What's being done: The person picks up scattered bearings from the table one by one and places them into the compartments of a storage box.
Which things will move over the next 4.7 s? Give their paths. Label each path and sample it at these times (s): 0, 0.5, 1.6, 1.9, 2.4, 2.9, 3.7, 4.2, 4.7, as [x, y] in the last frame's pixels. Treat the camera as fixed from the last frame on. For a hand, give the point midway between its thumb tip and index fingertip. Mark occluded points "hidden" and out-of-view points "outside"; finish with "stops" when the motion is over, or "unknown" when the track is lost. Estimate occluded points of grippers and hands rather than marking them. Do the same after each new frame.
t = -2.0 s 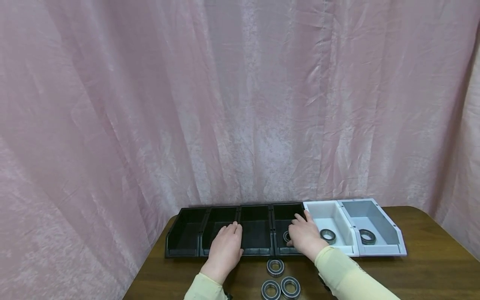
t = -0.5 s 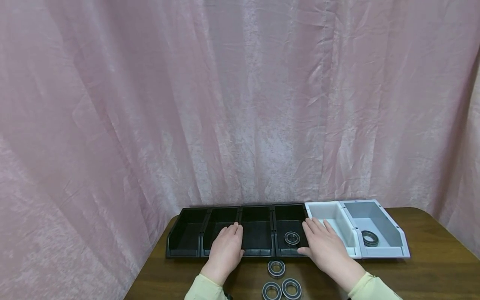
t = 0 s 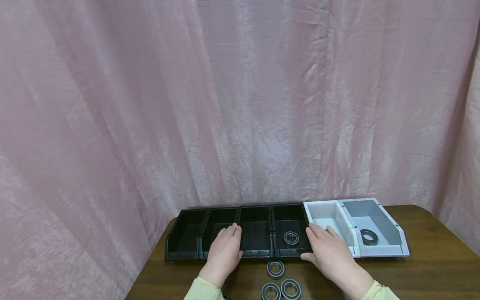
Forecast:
left hand: [239, 239] [239, 239] [239, 238] [243, 243] [252, 257] [262, 276] [269, 290] [271, 292] [271, 293]

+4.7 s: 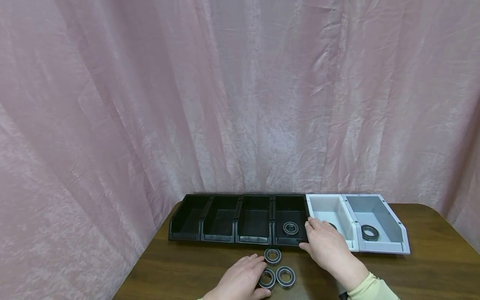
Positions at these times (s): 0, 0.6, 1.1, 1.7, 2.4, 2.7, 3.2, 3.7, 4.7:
metal ball bearing: [266, 277] [266, 277] [266, 278] [266, 278] [264, 275] [262, 271] [261, 261] [260, 247] [259, 227]
left hand: [266, 279] [266, 279] [266, 279] [266, 280] [264, 278] [262, 273] [261, 262] [258, 248] [257, 227]

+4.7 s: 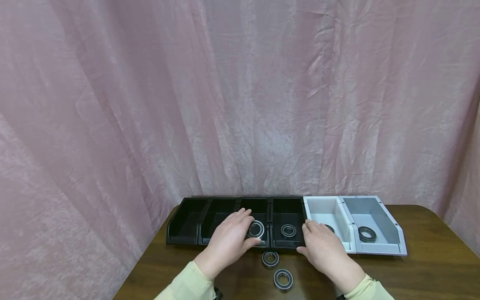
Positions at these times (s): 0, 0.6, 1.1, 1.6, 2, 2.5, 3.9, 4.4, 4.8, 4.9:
metal ball bearing: [256, 229] [254, 219] [252, 216] [251, 217] [250, 218] [252, 219] [251, 224] [252, 227] stops
left hand: [255, 230] [253, 220] [251, 216] [249, 217] [249, 219] [250, 220] [250, 225] [251, 229] stops

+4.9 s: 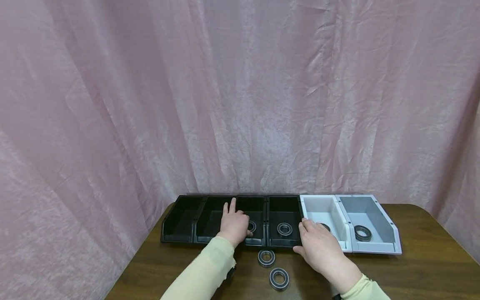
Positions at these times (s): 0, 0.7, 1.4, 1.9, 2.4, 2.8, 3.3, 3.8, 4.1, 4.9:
left hand: [248, 228] [248, 228] [250, 220] [251, 216] [252, 221] [255, 226] [261, 237] [265, 250] [267, 257] [268, 270]

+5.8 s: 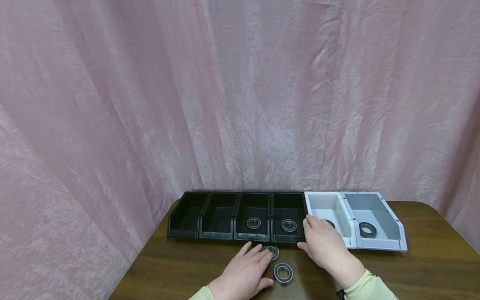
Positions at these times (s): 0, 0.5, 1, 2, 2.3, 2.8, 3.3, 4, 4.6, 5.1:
metal ball bearing: [271, 253] [269, 254] [264, 257] [264, 258] [264, 258] [265, 258] [265, 258] [264, 260] [266, 261] [265, 257]
left hand: [272, 269] [270, 273] [268, 273] [264, 260] [263, 261] [263, 261] [262, 261] [263, 263] [263, 265] [264, 257]

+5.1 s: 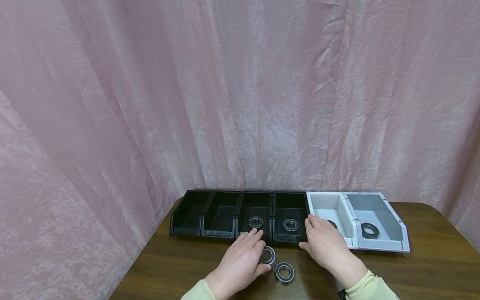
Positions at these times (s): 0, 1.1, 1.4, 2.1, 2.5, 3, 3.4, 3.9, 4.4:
metal ball bearing: [266, 256] [255, 234] [251, 229] [245, 224] [244, 221] [240, 218] [236, 215] [230, 212] [224, 211]
left hand: [265, 256] [254, 235] [251, 231] [244, 225] [242, 222] [239, 219] [234, 215] [229, 212] [223, 210]

